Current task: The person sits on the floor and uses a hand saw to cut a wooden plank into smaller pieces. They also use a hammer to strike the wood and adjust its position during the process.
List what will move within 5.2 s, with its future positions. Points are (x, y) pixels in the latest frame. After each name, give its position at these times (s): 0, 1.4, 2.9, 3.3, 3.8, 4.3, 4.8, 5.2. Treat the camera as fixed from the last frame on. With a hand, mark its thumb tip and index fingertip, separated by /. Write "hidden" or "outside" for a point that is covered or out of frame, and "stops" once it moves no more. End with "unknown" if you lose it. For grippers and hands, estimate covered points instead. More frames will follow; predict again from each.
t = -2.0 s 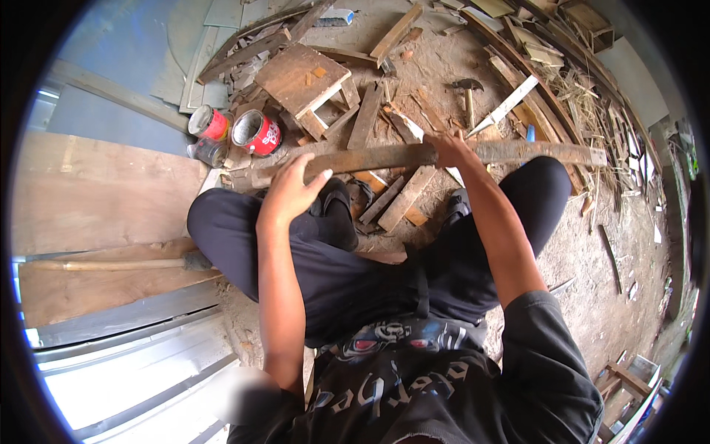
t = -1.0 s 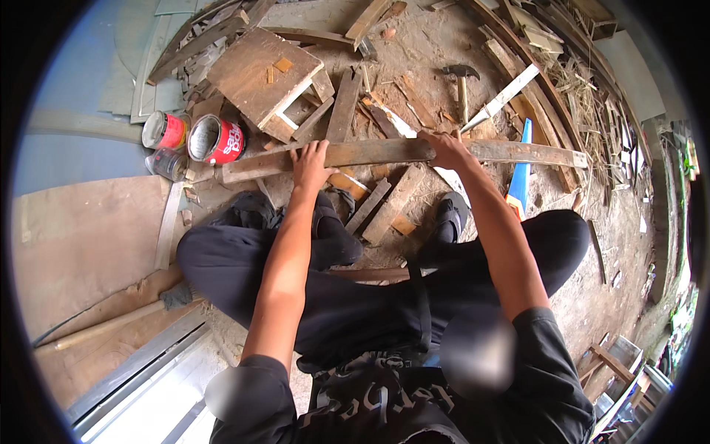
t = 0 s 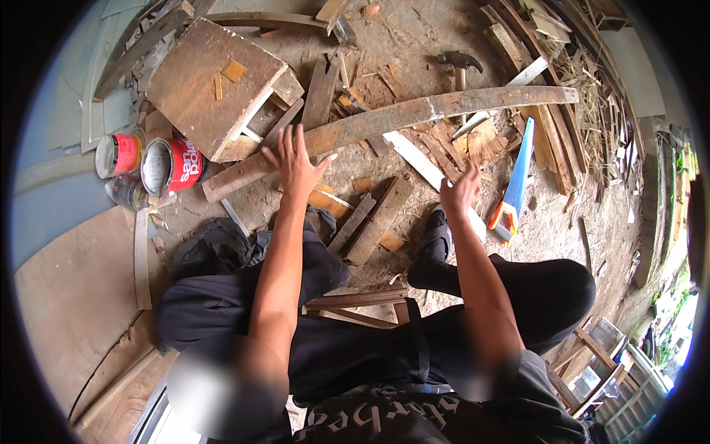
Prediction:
long weathered wooden plank: (394, 115) (400, 115) (410, 114) (399, 119) (402, 114) (395, 118) (387, 126) (379, 129)
hand saw with orange handle: (515, 189) (467, 176) (502, 188) stops
claw hammer with wooden handle: (460, 78) (460, 78) (460, 78) (459, 87) (461, 110) (444, 189) (441, 148) (409, 107)
left hand: (332, 157)/(300, 124) (372, 108)/(358, 117) (375, 109)/(355, 116) (374, 112)/(353, 117) (384, 138)/(360, 106) (385, 142)/(360, 113) (360, 120)/(344, 115) (347, 116)/(341, 125)
right hand: (447, 178)/(471, 160) (466, 225)/(457, 228) (460, 136)/(470, 132) (449, 120)/(457, 119) (450, 132)/(450, 135) (431, 219)/(432, 226) (432, 169)/(432, 171) (407, 120)/(411, 128)

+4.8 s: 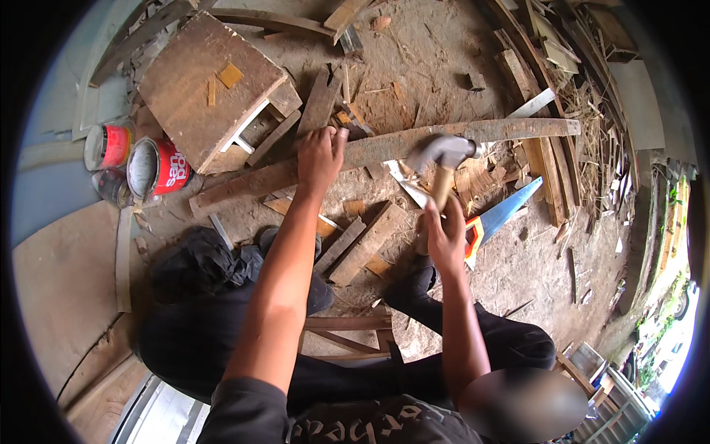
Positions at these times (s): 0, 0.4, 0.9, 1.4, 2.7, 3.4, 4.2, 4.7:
claw hammer with wooden handle: (442, 181) (408, 130) (399, 140) (398, 160) (389, 155) (407, 141) (400, 161) (403, 170)
left hand: (358, 139)/(341, 132) (345, 134)/(337, 142) stops
right hand: (429, 201)/(428, 203) (408, 145)/(411, 153) (399, 159)/(408, 167) (398, 175)/(408, 183) (387, 175)/(397, 180) (396, 161)/(396, 175) (403, 168)/(391, 185) (404, 174)/(393, 189)

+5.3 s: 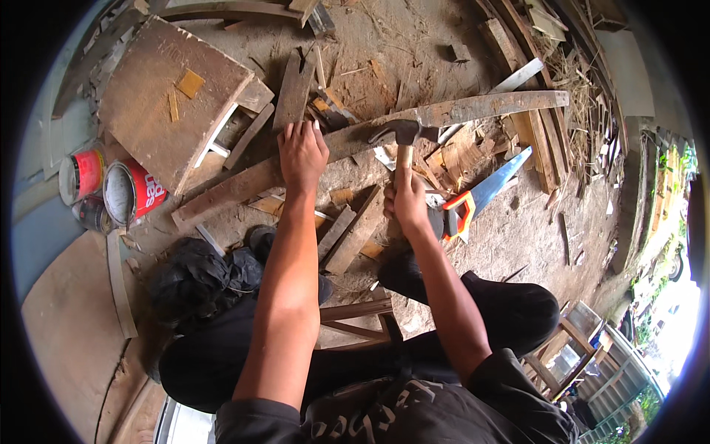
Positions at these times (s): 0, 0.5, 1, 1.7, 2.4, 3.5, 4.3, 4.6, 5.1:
long weathered wooden plank: (368, 134) (370, 133) (372, 132) (378, 126) (383, 118) (376, 121) stops
hand saw with orange handle: (484, 192) (484, 192) (484, 192) (484, 192) (494, 201) (414, 189) (416, 196) (418, 198) (405, 164)
claw hammer with wooden handle: (404, 157) (416, 153) (413, 142) (484, 206) (483, 229) stops
right hand: (409, 154)/(396, 173) (415, 155)/(399, 173) (417, 148)/(400, 163) (488, 221)/(496, 216) (465, 226)/(469, 222) (401, 231)/(410, 229) (401, 244)/(404, 241) (409, 244)/(411, 244) (401, 214)/(403, 217)

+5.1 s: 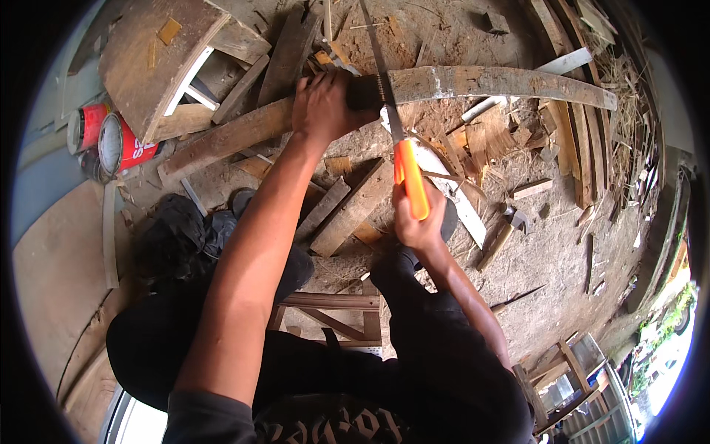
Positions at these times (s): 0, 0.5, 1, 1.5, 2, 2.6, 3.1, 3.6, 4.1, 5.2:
long weathered wooden plank: (388, 88) (389, 89) (393, 88) (387, 91) (383, 91) (381, 93) (377, 98) (378, 95) (383, 91) (383, 99)
hand saw with orange handle: (394, 120) (399, 160) (511, 24) (410, 141) (407, 179) (410, 191) (416, 202) (412, 204) (416, 202) (411, 176)
left hand: (377, 115)/(345, 76) (375, 117)/(345, 80) (371, 92)/(348, 76) (358, 74)/(344, 92) (357, 76)/(341, 92) (362, 77)/(342, 96) stops
right hand: (400, 199)/(403, 203) (404, 226)/(404, 226) (512, 80)/(494, 107) (418, 212)/(412, 209) (406, 252)/(411, 258) (414, 261)/(415, 264) (418, 272)/(415, 270) (411, 284)/(411, 279) (416, 282)/(419, 286) (418, 239)/(414, 231)

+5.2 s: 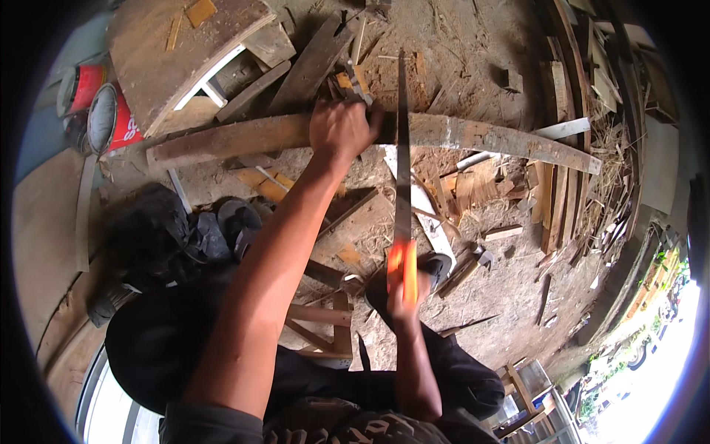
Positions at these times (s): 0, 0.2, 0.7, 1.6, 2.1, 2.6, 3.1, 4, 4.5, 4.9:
hand saw with orange handle: (403, 209) (398, 194) (393, 223) (396, 232) (403, 192) (404, 138) (406, 157) (398, 195) (396, 247) (395, 230)
right hand: (400, 266)/(397, 258) (389, 256)/(389, 257) (388, 280)/(385, 275) (384, 288)/(384, 275) (392, 255)/(390, 255) (388, 221)/(389, 222) (393, 237)/(393, 243) (388, 261)/(389, 266) (389, 302)/(392, 291) (391, 287)/(387, 285)

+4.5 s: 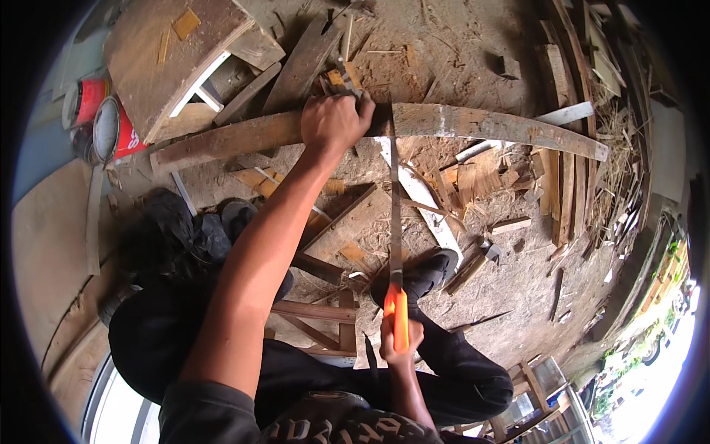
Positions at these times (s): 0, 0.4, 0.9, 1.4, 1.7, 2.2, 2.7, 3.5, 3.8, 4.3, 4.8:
long weathered wooden plank: (388, 120) (390, 124) (399, 115) (399, 113) (393, 116) (371, 122) (377, 120) (414, 120) (394, 116) (386, 118) (380, 128)
hand saw with orange handle: (396, 246) (394, 229) (409, 145) (548, 239) (511, 224) (504, 221) stops
short wooden board: (345, 226) (345, 226) (345, 226) (345, 226) (345, 226) (345, 226) (345, 226) (389, 221) (407, 200) (295, 104) (302, 116)
left hand: (371, 98)/(348, 111) (369, 101)/(350, 118) (370, 99)/(350, 112) (384, 107)/(362, 100) (315, 150)/(329, 101) (277, 154)/(259, 121) (280, 177)/(264, 155) (361, 140)/(358, 100) (363, 142)/(358, 99) (376, 146)/(369, 101) (372, 153)/(365, 111)
right hand: (390, 303)/(394, 291) (392, 287)/(389, 285) (405, 212)/(401, 219) (509, 261)/(509, 264) (457, 233)/(470, 233) (408, 218)/(418, 184) (376, 227)/(361, 207) (427, 238)/(436, 210) (442, 229)/(460, 199) (364, 165)/(389, 142) (301, 194)/(324, 168)

